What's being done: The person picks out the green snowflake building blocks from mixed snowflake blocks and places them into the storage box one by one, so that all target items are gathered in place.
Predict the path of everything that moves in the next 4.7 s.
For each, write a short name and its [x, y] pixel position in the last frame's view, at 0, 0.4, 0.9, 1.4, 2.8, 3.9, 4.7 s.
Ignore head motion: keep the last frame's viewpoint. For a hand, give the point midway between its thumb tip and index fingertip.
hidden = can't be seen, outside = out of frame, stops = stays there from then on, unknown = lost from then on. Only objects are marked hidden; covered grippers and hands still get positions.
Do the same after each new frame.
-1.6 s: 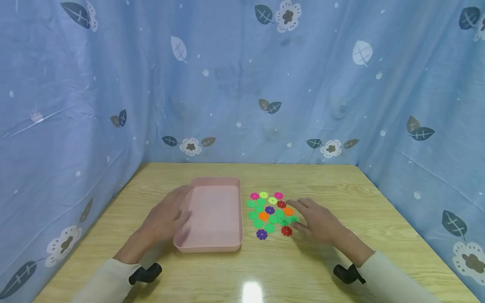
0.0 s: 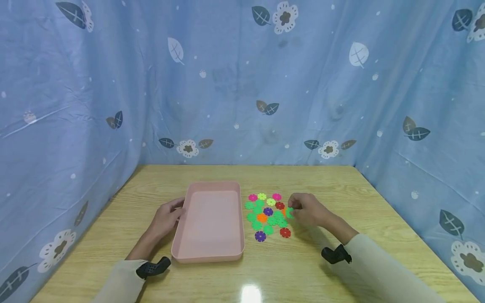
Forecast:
green snowflake block: [289, 212] [272, 201] [239, 200] [223, 198] [200, 209] [197, 211] [197, 211]
right hand: [293, 212] [274, 201] [241, 199] [224, 198] [201, 209] [200, 203] [212, 201]

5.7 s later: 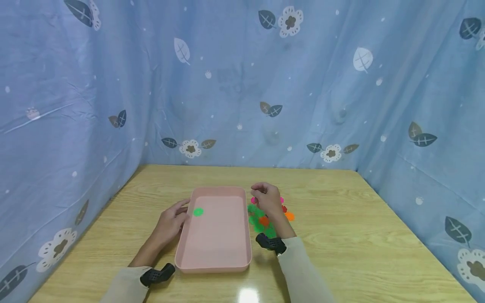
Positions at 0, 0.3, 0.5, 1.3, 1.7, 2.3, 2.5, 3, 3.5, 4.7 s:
green snowflake block: [262, 206] [262, 206] [262, 206] [260, 206] [260, 204] [253, 190] [247, 184] [226, 182] [209, 196] [208, 211]
right hand: [253, 191] [262, 196] [264, 201] [261, 208] [261, 205] [253, 190] [247, 183] [225, 183] [209, 195] [211, 209]

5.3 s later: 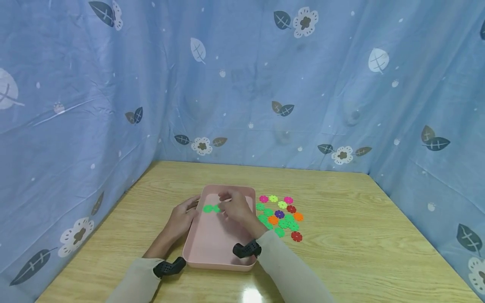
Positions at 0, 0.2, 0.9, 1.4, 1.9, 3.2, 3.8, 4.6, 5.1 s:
green snowflake block: [261, 207] [261, 207] [261, 207] [261, 207] [261, 207] [262, 204] [254, 190] [225, 194] [225, 202]
right hand: [219, 201] [221, 198] [236, 188] [256, 183] [262, 193] [263, 202] [255, 188] [226, 193] [226, 202]

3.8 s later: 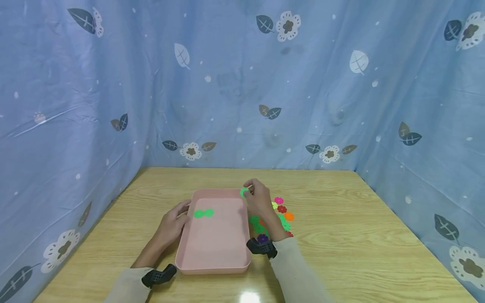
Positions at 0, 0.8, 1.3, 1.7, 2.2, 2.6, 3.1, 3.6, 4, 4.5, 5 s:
green snowflake block: [244, 192] [215, 198] [215, 206] [218, 210] stops
right hand: [245, 190] [216, 197] [217, 205] [220, 209] [219, 211] [218, 212] [218, 209] [218, 196] [245, 190] [257, 198] [260, 212]

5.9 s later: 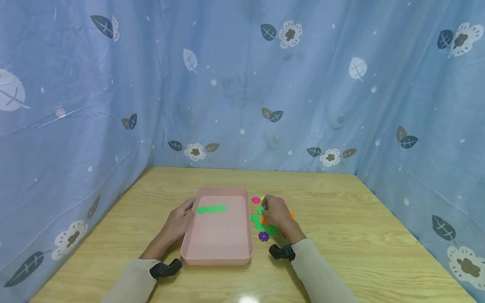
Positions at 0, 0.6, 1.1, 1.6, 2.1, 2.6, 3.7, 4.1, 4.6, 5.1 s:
green snowflake block: [261, 210] [257, 203] [248, 193] [234, 192] [231, 201] [229, 206] [229, 210] stops
right hand: [264, 210] [257, 204] [250, 192] [236, 190] [234, 199] [232, 203] [233, 206] [231, 198] [242, 196] [249, 199]

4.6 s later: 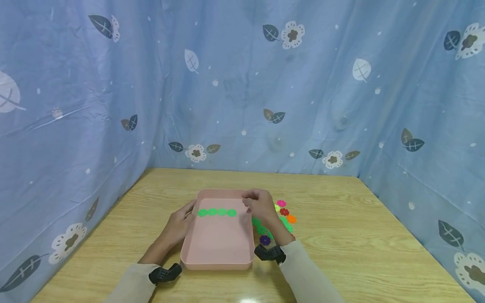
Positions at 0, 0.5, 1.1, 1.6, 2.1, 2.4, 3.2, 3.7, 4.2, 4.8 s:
green snowflake block: [256, 221] [256, 221] [256, 221] [257, 221] [256, 220] [256, 218] [254, 204] [242, 198] [240, 210] [241, 215]
right hand: [243, 199] [251, 202] [257, 219] [258, 221] [258, 220] [258, 223] [256, 201] [245, 197] [242, 207] [239, 208]

